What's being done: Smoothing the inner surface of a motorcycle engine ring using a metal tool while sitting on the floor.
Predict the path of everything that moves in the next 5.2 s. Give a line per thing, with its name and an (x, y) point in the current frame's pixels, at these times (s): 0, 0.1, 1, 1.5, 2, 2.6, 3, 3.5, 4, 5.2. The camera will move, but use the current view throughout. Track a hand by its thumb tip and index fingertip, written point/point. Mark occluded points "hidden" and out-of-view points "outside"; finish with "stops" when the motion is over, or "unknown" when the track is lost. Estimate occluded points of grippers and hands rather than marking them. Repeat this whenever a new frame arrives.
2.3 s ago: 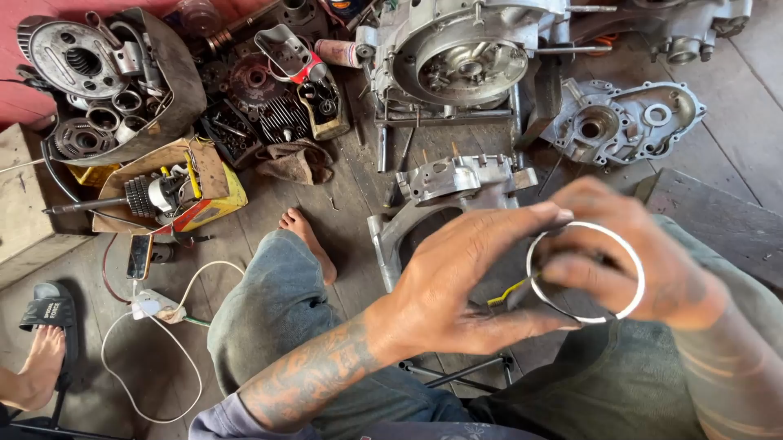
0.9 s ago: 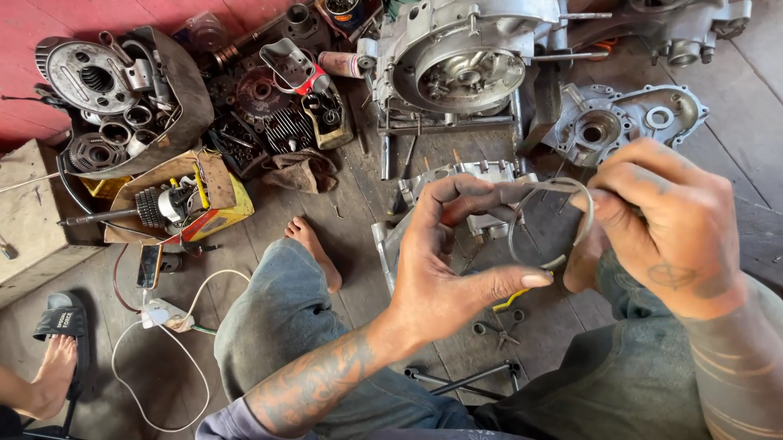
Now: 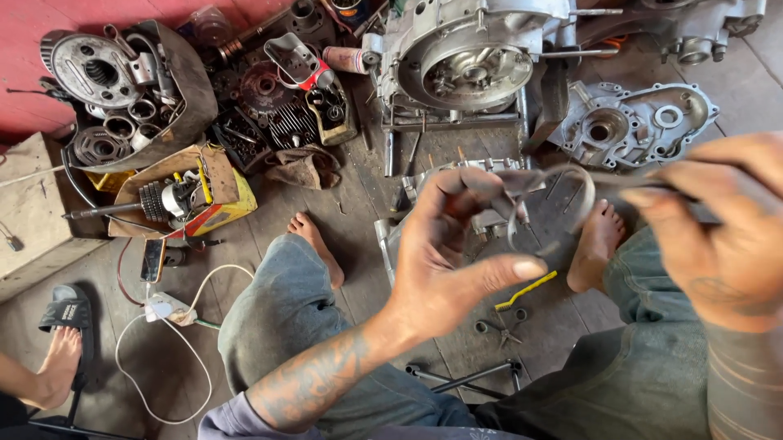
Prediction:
thin silver metal ring: (552, 211) (543, 209) (535, 226) (543, 238) (557, 264) (542, 237) (567, 259) (566, 247) (573, 244) (551, 219)
metal file with white handle: (630, 181) (694, 209) (673, 233) (601, 235) (588, 229) (552, 212) (548, 227) hidden hidden (550, 262)
left hand: (537, 272)/(495, 190) (536, 271)/(495, 185) (546, 266)/(532, 193) (553, 280)/(536, 201) (567, 318)/(548, 218) (535, 293)/(503, 151) (550, 319)/(525, 169) (542, 317)/(515, 160) (545, 310)/(537, 174) (526, 267)/(532, 177)
right hand: (628, 189)/(654, 168) (679, 191)/(670, 191) (658, 233)/(658, 216) (588, 235)/(608, 226) (598, 229)/(606, 230) (570, 221)/(602, 256) (549, 243)/(570, 266) (542, 263)/(557, 312) (566, 288)/(579, 339) (571, 263)/(577, 305)

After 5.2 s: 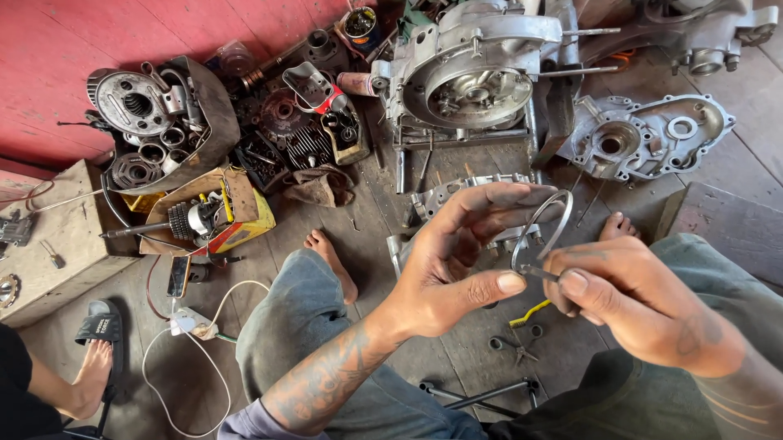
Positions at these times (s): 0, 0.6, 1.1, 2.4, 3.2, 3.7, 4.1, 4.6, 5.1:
thin silver metal ring: (542, 235) (540, 241) (536, 222) (535, 236) (534, 241) (496, 202) (526, 226) (528, 230) (510, 220)
metal file with white handle: (548, 276) (532, 254) (555, 209) (586, 224) (570, 227) (555, 242) (542, 254) (555, 251) (544, 256)
left hand: (518, 281)/(524, 194) (524, 294)/(512, 192) (521, 267)/(509, 189) (523, 270)/(542, 209) (533, 273)/(541, 227) (475, 215)/(505, 210) (517, 256)/(536, 208) (532, 263)/(530, 199) (517, 253)/(514, 178)
right hand: (566, 277)/(578, 320) (537, 264)/(560, 279) (565, 221)/(597, 241) (585, 226)/(611, 237) (570, 230)/(597, 235) (574, 247)/(604, 263) (552, 269)/(563, 281) (567, 267)/(567, 275) (560, 273)/(554, 275)

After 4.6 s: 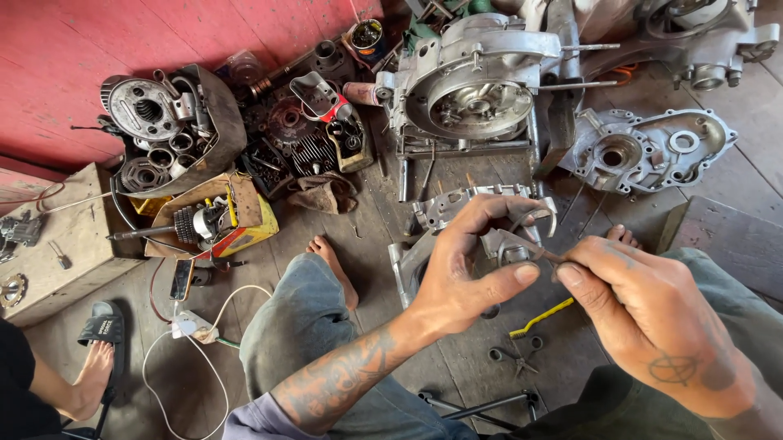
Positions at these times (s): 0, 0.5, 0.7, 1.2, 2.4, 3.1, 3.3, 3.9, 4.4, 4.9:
thin silver metal ring: (530, 236) (512, 225) (510, 231) (516, 229) (529, 245) (527, 240) (532, 245) (541, 243) (533, 228) (525, 222)
metal file with white handle: (557, 258) (546, 263) (531, 272) (503, 252) (524, 247) (547, 236) (546, 235) (569, 229) (589, 215) (598, 206)
left hand: (534, 267)/(533, 206) (519, 257)/(517, 185) (510, 272)/(507, 190) (516, 262)/(521, 202) (534, 280)/(529, 220) (524, 271)/(524, 217) (538, 274)/(533, 231) (544, 268)/(540, 237) (540, 255)/(532, 224) (532, 240)/(524, 217)
right hand: (568, 274)/(568, 281) (561, 279)/(555, 282) (526, 289)/(536, 302) (527, 274)/(545, 292) (547, 260)/(537, 245) (560, 249)/(564, 233) (561, 245)/(565, 232) (580, 227)/(580, 220) (592, 216)/(601, 198) (603, 216)/(612, 187)

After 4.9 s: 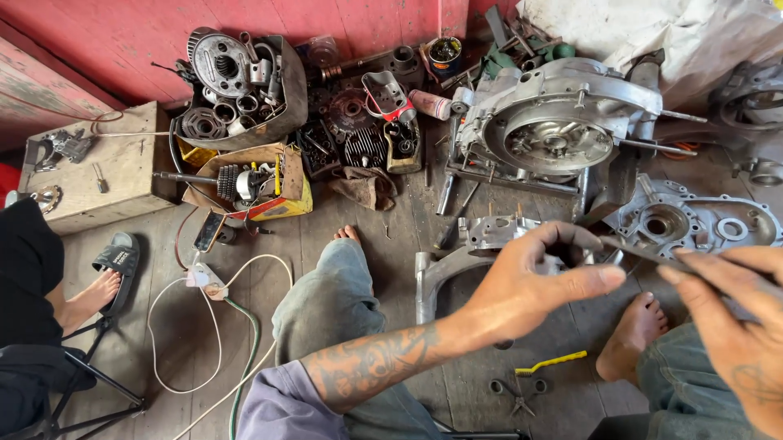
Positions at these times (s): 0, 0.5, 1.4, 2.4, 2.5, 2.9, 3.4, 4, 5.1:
thin silver metal ring: (604, 257) (617, 267) (608, 267) (628, 292) (614, 297) (611, 309) (611, 313) (616, 316) (620, 326)
metal file with white handle: (667, 262) (662, 260) (623, 278) (636, 292) (590, 319) (630, 302) (593, 325) (658, 308) (665, 290)
left hand: (613, 276)/(598, 252) (626, 288)/(608, 273) (610, 299)/(613, 249) (620, 332)/(645, 255) (611, 337)/(633, 265) (603, 341)/(637, 281) (603, 346)/(636, 284) (607, 344)/(643, 289) (604, 354)/(650, 307)
right hand: (670, 272)/(687, 246) (658, 262)/(673, 249) (634, 297)/(632, 291) (642, 302)/(655, 318) (599, 335)/(603, 334) (610, 310)/(610, 303) (589, 332)/(604, 345) (594, 309)/(610, 312) (588, 316)/(597, 307)

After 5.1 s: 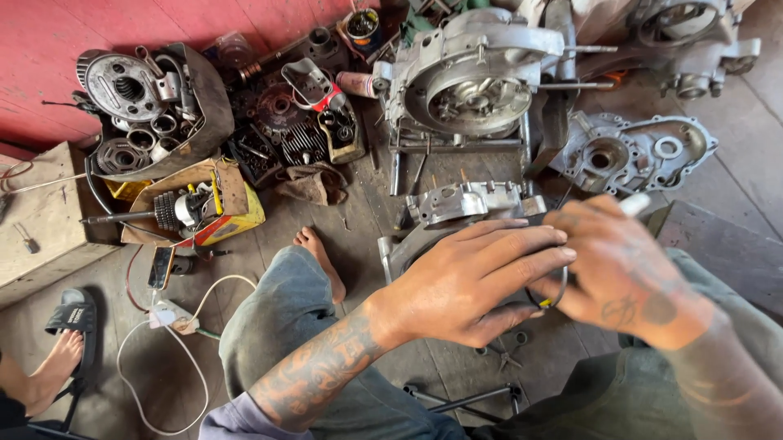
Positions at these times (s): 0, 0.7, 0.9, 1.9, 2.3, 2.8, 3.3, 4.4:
thin silver metal ring: (547, 279) (545, 271) (537, 269) stops
metal file with white handle: (593, 229) (602, 213) (619, 213) (632, 212) (607, 217) (619, 218) (626, 218) (630, 220)
left hand: (539, 309)/(568, 254) (543, 303)/(565, 240) (537, 303)/(557, 235) (536, 298)/(552, 233) (543, 306)/(553, 233) (541, 303)/(551, 221) (543, 309)/(555, 227) (541, 308)/(548, 228)
right hand: (527, 271)/(538, 259) (541, 255)/(563, 244) (543, 250)/(565, 239) (559, 240)/(583, 226) (533, 260)/(562, 235) (571, 226)/(600, 202) (529, 260)/(575, 240) (520, 243)/(566, 229)

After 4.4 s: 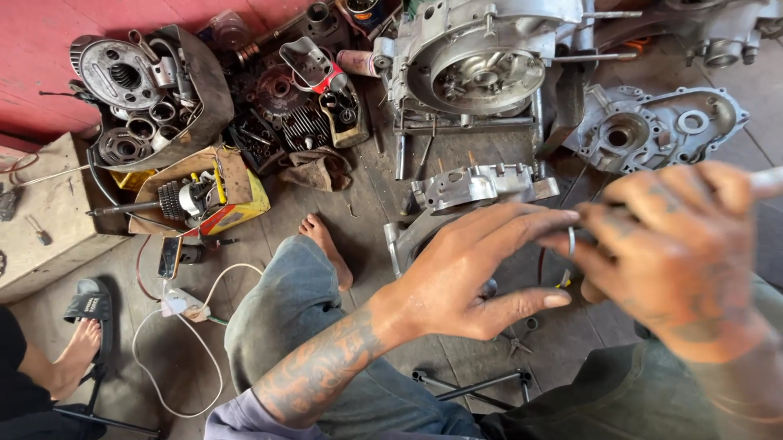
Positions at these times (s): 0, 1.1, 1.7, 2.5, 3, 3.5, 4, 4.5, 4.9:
thin silver metal ring: (558, 255) (556, 241) (554, 239) (544, 223) (531, 229) (537, 222) (538, 229) (556, 260) (555, 267)
metal file with white handle: (661, 207) (636, 212) (624, 222) (639, 199) (669, 205) (629, 200) (635, 237) (593, 247) (600, 252)
left hand: (561, 303)/(571, 216) (555, 281)/(567, 211) (549, 267)/(562, 216) (547, 250)/(555, 213) (539, 232)/(546, 212) (544, 243)/(546, 215) (547, 256)/(550, 214) (566, 289)/(568, 233) (562, 307)/(576, 239)
right hand: (537, 231)/(588, 216) (564, 231)/(611, 197) (566, 219)/(626, 211) (608, 199)/(655, 191) (631, 211)/(668, 209) (634, 217)/(640, 203) (592, 247)/(628, 262) (592, 257)/(596, 252) (582, 266)/(611, 277)

